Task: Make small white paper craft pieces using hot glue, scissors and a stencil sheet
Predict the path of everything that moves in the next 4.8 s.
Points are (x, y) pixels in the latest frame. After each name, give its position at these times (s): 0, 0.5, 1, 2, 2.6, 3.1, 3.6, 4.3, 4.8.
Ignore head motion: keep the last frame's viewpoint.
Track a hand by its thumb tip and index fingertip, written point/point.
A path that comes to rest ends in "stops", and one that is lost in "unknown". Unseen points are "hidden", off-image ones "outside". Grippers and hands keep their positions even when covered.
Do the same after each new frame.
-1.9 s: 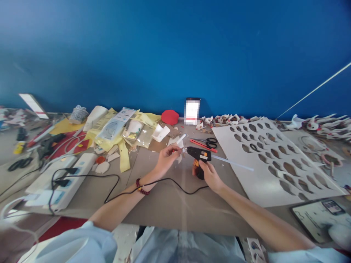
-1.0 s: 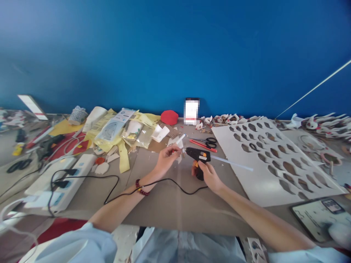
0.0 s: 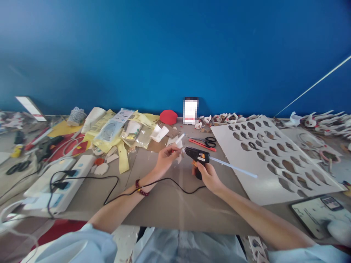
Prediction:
black hot glue gun: (199, 157) (199, 157) (204, 152) (202, 157) (197, 165) stops
left hand: (182, 151)/(180, 152) (182, 151)/(180, 152) (179, 149)/(178, 150) (177, 147)/(176, 148) stops
right hand: (197, 162)/(192, 169) (197, 161)/(193, 168) (204, 154)/(198, 160) (202, 162)/(200, 168) (197, 168)/(207, 179) (192, 168)/(206, 177) (186, 153)/(184, 152) (186, 153)/(185, 154) (183, 150)/(183, 149)

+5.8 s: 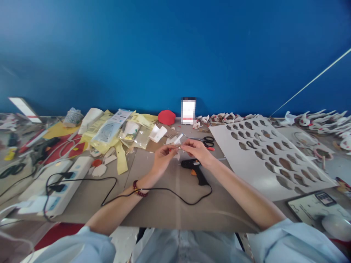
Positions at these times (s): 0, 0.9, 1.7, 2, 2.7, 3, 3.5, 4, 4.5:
right hand: (181, 146)/(183, 148) (182, 149)/(182, 144) (186, 150)/(182, 151) (187, 150)/(183, 151) (186, 150)/(184, 152) (187, 151)/(184, 152) (182, 150)/(185, 150) stops

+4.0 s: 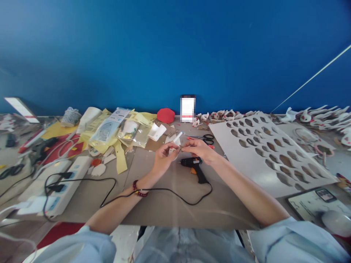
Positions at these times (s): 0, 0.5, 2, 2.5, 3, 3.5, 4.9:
right hand: (181, 149)/(183, 150) (181, 149)/(183, 150) (185, 147)/(186, 145) (184, 147)/(184, 147) (185, 148)/(186, 149) (197, 130)/(195, 134) (191, 139)/(194, 139)

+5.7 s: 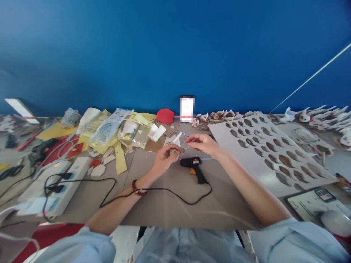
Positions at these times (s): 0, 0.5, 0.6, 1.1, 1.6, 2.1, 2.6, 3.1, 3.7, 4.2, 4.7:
left hand: (180, 152)/(180, 150) (181, 150)/(180, 149) (180, 150)/(179, 149) (180, 152)/(179, 151) (178, 150)/(176, 150) (174, 143)/(174, 147) (179, 150)/(179, 149) stops
right hand: (189, 144)/(186, 143) (186, 143)/(183, 149) (186, 143)/(183, 150) (185, 143)/(182, 151) (188, 139)/(183, 144) (187, 147)/(187, 145) (184, 148)/(180, 149) (183, 147)/(178, 148) (184, 145)/(180, 146) (182, 148)/(177, 147) (182, 148)/(176, 147)

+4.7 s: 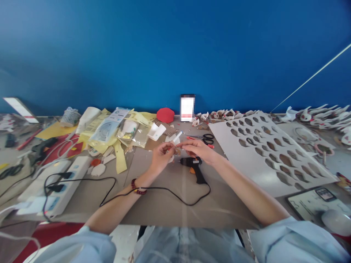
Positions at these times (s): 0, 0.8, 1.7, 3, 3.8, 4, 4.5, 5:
right hand: (182, 147)/(176, 146) (185, 145)/(182, 143) (182, 150)/(174, 146) (181, 148)/(179, 146) (186, 140)/(187, 143) (192, 135)/(193, 142) (187, 141)/(186, 143) (182, 149)/(184, 147)

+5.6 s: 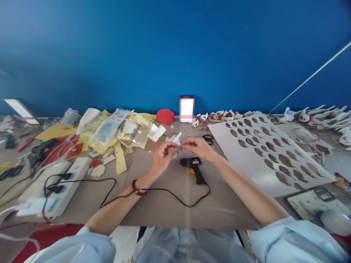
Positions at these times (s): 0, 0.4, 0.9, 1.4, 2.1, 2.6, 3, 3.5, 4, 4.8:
small white paper craft piece: (177, 150) (176, 150) (177, 147) (174, 144) (175, 143) (174, 141) (172, 141) (170, 140) (174, 143) (172, 145)
left hand: (178, 148)/(176, 146) (178, 150)/(177, 147) (179, 150)/(175, 144) (175, 145)/(174, 145) (177, 147)/(174, 145) (175, 145)/(171, 142) (172, 144)/(168, 142) (170, 142)/(165, 141) (175, 145)/(172, 144) (175, 146)/(173, 144)
right hand: (183, 146)/(182, 147) (184, 147)/(183, 148) (182, 150)/(178, 144) (183, 148)/(182, 141) (183, 145)/(185, 147) (184, 141)/(185, 146) (183, 146)/(181, 146) (185, 145)/(184, 146) (185, 140)/(187, 144) (186, 140)/(187, 142)

